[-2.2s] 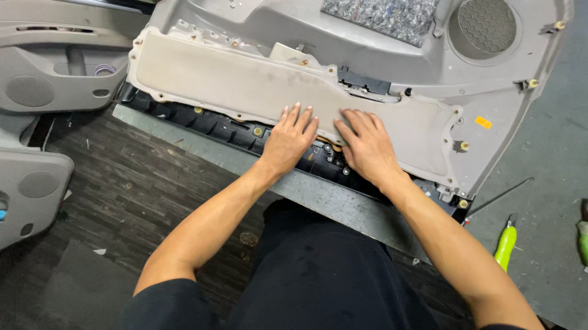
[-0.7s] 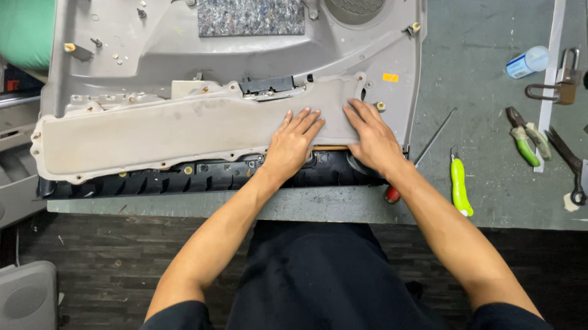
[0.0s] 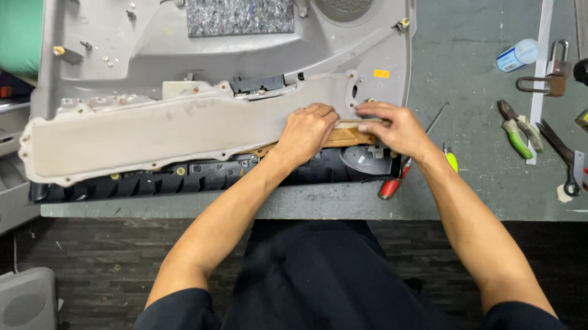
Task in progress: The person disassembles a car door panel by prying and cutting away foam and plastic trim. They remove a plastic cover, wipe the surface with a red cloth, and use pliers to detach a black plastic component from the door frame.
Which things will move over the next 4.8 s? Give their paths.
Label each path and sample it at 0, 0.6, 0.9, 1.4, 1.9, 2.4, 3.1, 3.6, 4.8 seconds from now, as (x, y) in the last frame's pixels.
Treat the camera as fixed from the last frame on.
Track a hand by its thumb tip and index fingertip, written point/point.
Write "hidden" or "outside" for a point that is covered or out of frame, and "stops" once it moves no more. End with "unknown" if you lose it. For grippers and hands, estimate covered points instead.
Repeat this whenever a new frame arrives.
grey-beige fabric trim cover: (193, 128) (201, 128) (205, 127) (204, 129) (200, 129) (210, 125) (209, 123) (197, 125) (197, 118)
brown fibreboard trim backing: (340, 138) (343, 135) (333, 130) (329, 126) (329, 126) (329, 126) (301, 145) (273, 136) (273, 136)
left hand: (335, 126)/(335, 120) (339, 111)/(332, 107) (334, 90)/(328, 82) (324, 82)/(317, 72) (307, 63)/(302, 50) (309, 56)/(294, 52) (250, 155)/(245, 147) (240, 158)/(232, 150) (195, 146)/(182, 140)
right hand: (361, 127)/(358, 113) (367, 101)/(362, 89) (354, 112)/(362, 94) (339, 76)/(344, 67) (349, 75)/(348, 68) (346, 62)/(348, 56) (278, 141)/(255, 123) (263, 125)/(255, 117) (265, 93)/(272, 84)

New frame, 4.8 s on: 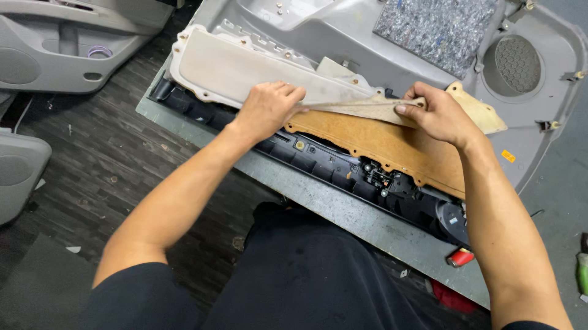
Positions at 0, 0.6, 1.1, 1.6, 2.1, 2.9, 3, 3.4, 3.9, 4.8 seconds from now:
grey-beige fabric trim cover: (322, 90) (324, 102) (314, 106) (301, 114) (292, 116) (298, 109) (301, 106) (305, 96) (315, 100) (335, 77)
brown fibreboard trim backing: (367, 140) (343, 142) (401, 170) (409, 182) (276, 142) (276, 142) (276, 142) (276, 142) (276, 142) (332, 125)
left hand: (302, 112)/(293, 100) (270, 105)/(271, 97) (251, 149)/(240, 128) (238, 144)/(234, 138) (237, 139)/(231, 136) (234, 131)/(226, 125) (235, 120)/(230, 117) (196, 101)/(200, 96) (211, 58)/(205, 56) (237, 52)/(212, 37)
right hand: (398, 109)/(406, 105) (379, 140)/(371, 117) (300, 134)/(283, 123) (270, 148)/(257, 136) (268, 145)/(259, 138) (290, 136)/(279, 123) (292, 129)/(281, 120) (291, 106)/(291, 101) (348, 115)/(353, 104) (360, 103)/(373, 78)

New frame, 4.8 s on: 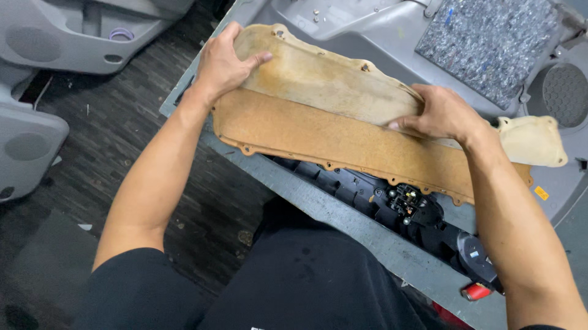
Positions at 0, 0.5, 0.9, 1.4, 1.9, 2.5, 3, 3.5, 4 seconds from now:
grey-beige fabric trim cover: (367, 94) (378, 84) (383, 82) (368, 94) (371, 104) (401, 98) (394, 103) (410, 93) (411, 98)
brown fibreboard trim backing: (358, 145) (359, 140) (363, 139) (359, 139) (357, 143) (375, 147) (363, 143) (372, 127) (377, 126)
left hand: (268, 58)/(244, 41) (272, 64)/(256, 47) (268, 54)/(246, 37) (268, 50)/(256, 38) (266, 50)/(245, 41) (294, 47)/(287, 12) (421, 130)/(440, 74) (476, 155)/(490, 118) (477, 126)/(484, 108)
right hand: (390, 125)/(407, 99) (397, 107)/(413, 96) (395, 96)/(411, 82) (337, 100)/(350, 59) (327, 87)/(332, 62) (518, 160)/(534, 141) (528, 182)/(539, 157) (509, 176)/(539, 145) (515, 146)/(513, 152)

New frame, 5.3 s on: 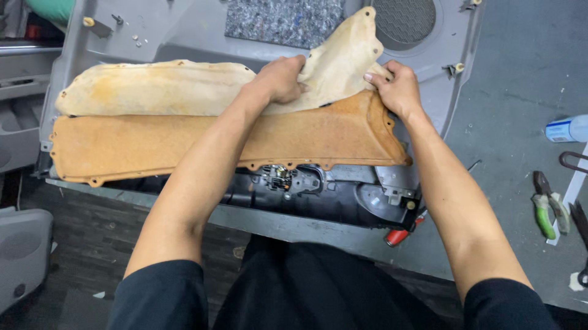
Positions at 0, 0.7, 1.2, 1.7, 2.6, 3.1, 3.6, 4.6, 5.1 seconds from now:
grey-beige fabric trim cover: (230, 90) (221, 91) (237, 96) (244, 93) (250, 90) (249, 83) (225, 80) (232, 97) (238, 98)
brown fibreboard trim backing: (221, 142) (192, 144) (191, 149) (201, 150) (195, 154) (192, 149) (175, 178) stops
left hand: (310, 93)/(303, 71) (230, 80)/(231, 55) (200, 117)/(192, 87) (210, 98)/(209, 82) (212, 103)/(209, 80) (212, 99)/(210, 73) (41, 69)/(31, 61) (78, 208)/(33, 202) (50, 229)/(62, 193)
right hand: (370, 78)/(379, 77) (308, 83)/(309, 45) (261, 127)/(259, 93) (265, 110)/(268, 95) (208, 174)/(201, 139) (210, 184)/(206, 155) (209, 134)/(194, 89) (143, 121)/(128, 100) (108, 154)/(104, 133)

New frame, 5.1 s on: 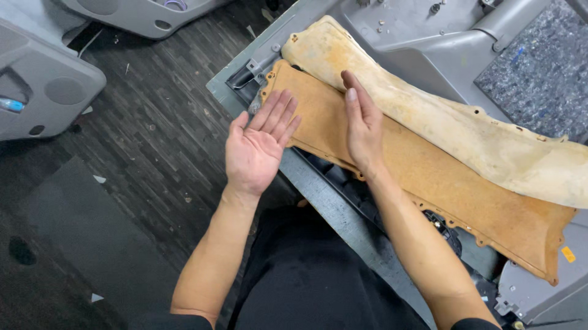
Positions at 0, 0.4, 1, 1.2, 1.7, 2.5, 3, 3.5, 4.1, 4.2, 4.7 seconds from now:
brown fibreboard trim backing: (413, 170) (413, 170) (413, 170) (413, 170) (413, 170) (413, 170) (413, 170) (413, 170) (417, 159) (420, 156) (398, 136)
red cloth: hidden hidden outside outside outside (332, 265) (350, 289) outside (415, 217) (415, 219) (360, 171)
left hand: (246, 112)/(279, 92) (364, 135)/(382, 102) (430, 305)/(435, 305) (406, 319)/(411, 315) (287, 271)/(285, 259) (371, 309)/(388, 291) (375, 267)/(386, 263) (312, 143)/(309, 134) (286, 96)/(283, 86) (292, 95)/(290, 88) (296, 101)/(298, 99)
right hand: (349, 91)/(345, 71) (368, 137)/(390, 92) outside outside (365, 192)/(364, 189) (328, 265)/(325, 263) outside/(380, 325) outside (386, 157)/(401, 145) (380, 153)/(396, 139) (316, 116)/(327, 95)

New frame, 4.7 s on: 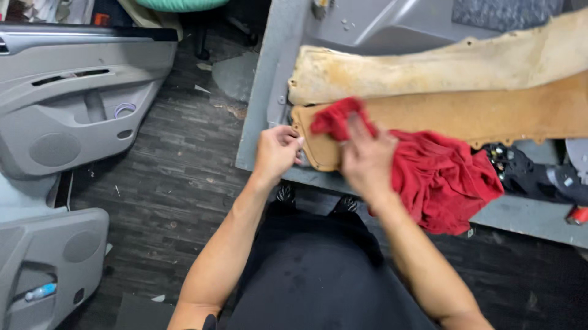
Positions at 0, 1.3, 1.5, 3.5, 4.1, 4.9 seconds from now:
grey-beige fabric trim cover: (446, 70) (446, 70) (446, 70) (446, 70) (436, 22) (437, 14)
brown fibreboard trim backing: (446, 117) (436, 111) (430, 102) (425, 86) (400, 86) (405, 73)
red cloth: (427, 174) (412, 164) (411, 160) outside outside outside
left hand: (302, 139)/(301, 134) (289, 129)/(296, 119) (293, 121)/(288, 111) (413, 126)/(412, 120) (426, 106)/(419, 105) (434, 103)/(414, 99)
right hand: (340, 145)/(338, 119) (380, 163)/(382, 154) (367, 138)/(370, 134) outside outside outside

